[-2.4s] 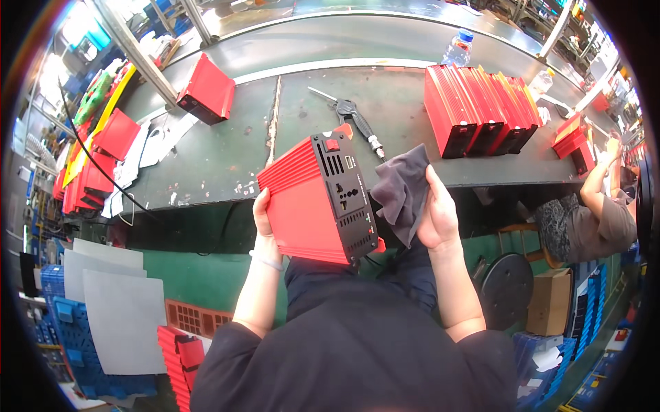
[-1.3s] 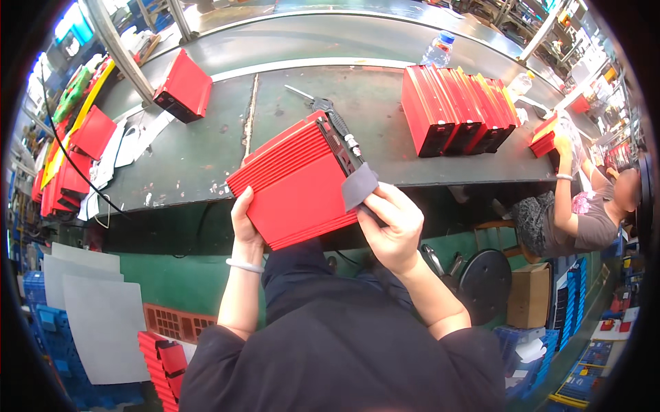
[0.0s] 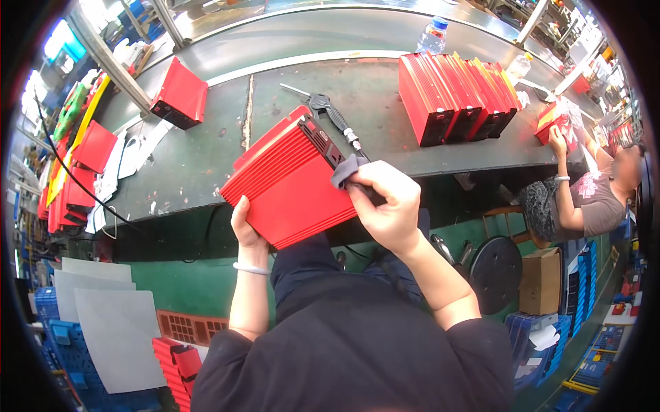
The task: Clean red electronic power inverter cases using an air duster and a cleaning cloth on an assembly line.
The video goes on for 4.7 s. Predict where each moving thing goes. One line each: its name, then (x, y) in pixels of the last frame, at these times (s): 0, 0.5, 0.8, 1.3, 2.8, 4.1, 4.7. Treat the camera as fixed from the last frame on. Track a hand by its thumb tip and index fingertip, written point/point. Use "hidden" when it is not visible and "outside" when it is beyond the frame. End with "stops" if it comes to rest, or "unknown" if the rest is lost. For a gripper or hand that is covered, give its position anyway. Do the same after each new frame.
red power inverter: (292, 179) (286, 169) (295, 167) (318, 199) (309, 189) (305, 173) (294, 147)
dark gray cleaning cloth: (350, 172) (361, 173) (377, 188) hidden (372, 162) (361, 177) (381, 203)
left hand: (240, 199)/(255, 174) (225, 200)/(239, 169) (233, 204)/(247, 174) (290, 229)/(261, 154) (313, 217)/(267, 177) (289, 187)/(258, 158) (239, 146)/(274, 139)
right hand: (354, 189)/(353, 180) (353, 192)/(351, 150) (337, 205)/(347, 164) (358, 224)/(357, 174) (348, 229)/(363, 176) (373, 187)/(374, 182) (393, 177)/(384, 168)

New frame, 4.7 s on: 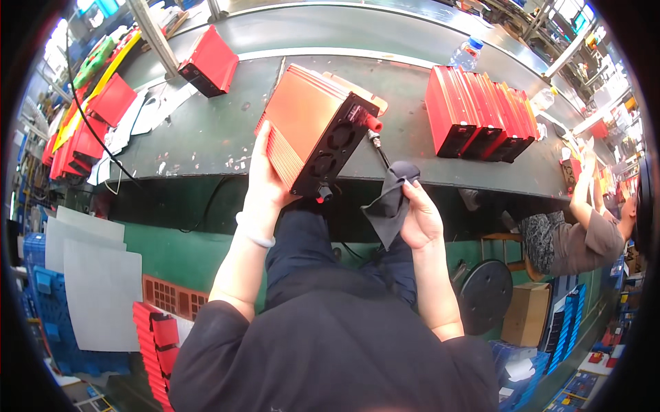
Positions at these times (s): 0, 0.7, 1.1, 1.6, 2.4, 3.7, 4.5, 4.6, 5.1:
red power inverter: (318, 132) (320, 128) (323, 127) (330, 136) (340, 144) (326, 125) (321, 140) (317, 140) (319, 133)
dark gray cleaning cloth: (392, 201) (361, 157) (366, 156) (355, 174) (370, 169) (330, 204) (351, 195) (387, 174) (437, 182)
left hand: (265, 119)/(299, 121) (270, 124)/(312, 118) (267, 128)/(309, 116) (276, 133)/(325, 120) (287, 140)/(329, 134) (273, 132)/(302, 125) (272, 137)/(313, 126) (271, 137)/(308, 128) (275, 154)/(275, 121)
right hand: (408, 178)/(401, 168) (366, 174)/(358, 163) (363, 152)/(377, 132) (345, 149)/(360, 150) (360, 144)/(379, 143) (338, 203)/(329, 181) (354, 187)/(349, 173) (381, 168)/(386, 155) (439, 162)/(433, 166)

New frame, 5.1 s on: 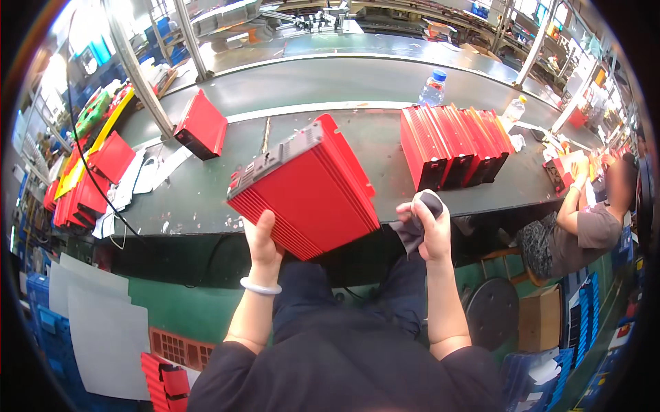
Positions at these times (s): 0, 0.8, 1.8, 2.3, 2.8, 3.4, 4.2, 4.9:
red power inverter: (304, 190) (332, 214) (380, 155) (399, 153) stops
red power inverter: (201, 126) (201, 126) (201, 126) (201, 126) (207, 128) (198, 181) (236, 290) (250, 297)
dark gray cleaning cloth: (417, 219) (427, 220) (443, 272) hidden hidden (396, 196) hidden hidden
black air duster gun: (328, 150) (328, 150) (328, 150) (328, 150) (328, 150) (335, 153) (293, 302) (296, 295)
left hand: (267, 214)/(264, 182) (302, 232)/(291, 227) (367, 141)/(393, 134) (370, 158)/(394, 120) (212, 120)/(184, 138) (187, 204)/(165, 187) (233, 302)/(220, 294) (246, 308)/(234, 297)
right hand: (416, 200)/(412, 205) (384, 151)/(375, 195) (436, 249)/(428, 252) (421, 247)/(413, 249) (402, 255)/(399, 252) (347, 180)/(358, 171) (323, 314)/(323, 308) (326, 300)/(332, 298)

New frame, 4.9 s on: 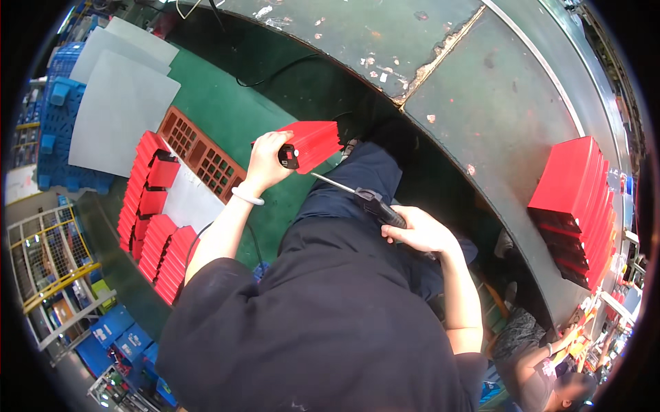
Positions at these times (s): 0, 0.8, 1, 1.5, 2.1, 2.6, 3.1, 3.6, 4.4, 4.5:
red power inverter: (307, 145) (322, 146) (318, 140) (285, 133) (290, 134) (290, 135) (294, 135) (294, 132) (309, 150) (310, 153)
black air duster gun: (373, 203) (385, 200) (401, 183) (377, 187) (362, 180) (350, 197) (364, 199) (404, 227) (407, 205) (420, 195)
left hand: (294, 155)/(291, 135) (303, 156)/(304, 136) (306, 149)/(297, 132) (260, 134)/(272, 139) (261, 138)/(273, 141) (262, 139)/(275, 144) (265, 133)/(279, 138) (277, 135)/(270, 124) (283, 162)/(304, 152) (284, 165)/(305, 156)
right hand: (388, 222)/(392, 222) (394, 222)/(396, 223) (400, 217)/(403, 219) (389, 219)/(393, 208) (377, 204)/(383, 195) (372, 214)/(376, 204) (379, 225)/(383, 218) (407, 250)/(402, 249) (415, 231)/(417, 235) (418, 226)/(419, 229)

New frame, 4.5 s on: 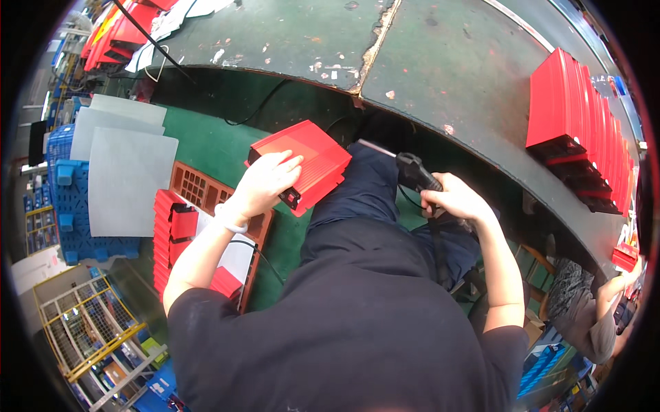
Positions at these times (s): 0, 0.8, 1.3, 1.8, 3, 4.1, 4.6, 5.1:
red power inverter: (300, 166) (301, 168) (274, 146) (348, 64) (419, 76) (421, 65) (426, 57) (427, 65)
dark gray cleaning cloth: hidden (451, 235) (470, 74) (476, 125) (478, 59) (497, 80) (511, 84) (388, 106)
black air duster gun: (414, 172) (417, 167) (424, 25) stops
left hand: (281, 184)/(296, 170) (282, 180)/(278, 154) (258, 182)/(231, 147) (317, 109)/(282, 58) (397, 101)/(377, 48) (402, 93)/(381, 42) (409, 87)/(387, 38) (407, 89)/(386, 43)
right hand: (421, 203)/(424, 207) (425, 204)/(415, 198) (447, 15)/(459, 29) (494, 110)/(488, 104) (493, 73)/(493, 65) (512, 64)/(513, 58) (522, 72)/(522, 68) (399, 92)/(411, 96)

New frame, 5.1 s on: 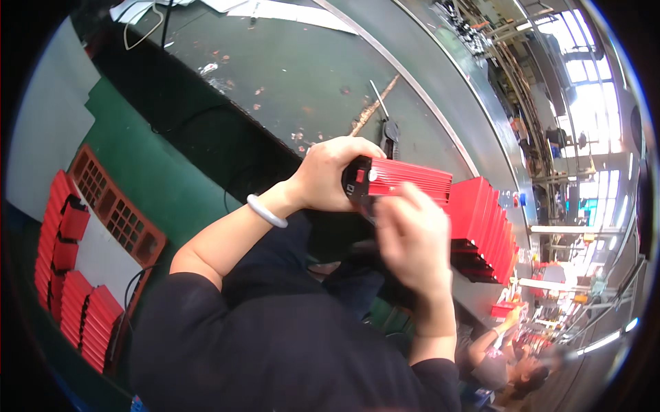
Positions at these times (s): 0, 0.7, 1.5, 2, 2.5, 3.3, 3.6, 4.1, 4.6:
red power inverter: (399, 183) (396, 196) (395, 208) (394, 210) (398, 206) (402, 195) (404, 186) (402, 187) (400, 174)
dark gray cleaning cloth: (370, 211) (448, 243) (431, 237) (455, 241) (360, 243) (375, 239) (358, 210) (365, 248) (368, 256)
left hand: (375, 193)/(378, 155) (371, 198)/(374, 167) (369, 208)/(378, 180) (368, 210)/(378, 184) (371, 210)/(380, 184) (379, 200)/(384, 164) (375, 186)/(382, 160) (379, 195)/(382, 158) (377, 188)/(379, 150)
right hand: (384, 205)/(390, 210) (464, 226)/(464, 226) (436, 241)/(439, 234) (462, 242)/(463, 234) (374, 263)/(376, 251) (382, 252)/(382, 244) (373, 222)/(372, 211) (381, 247)/(379, 245) (375, 239)/(382, 231)

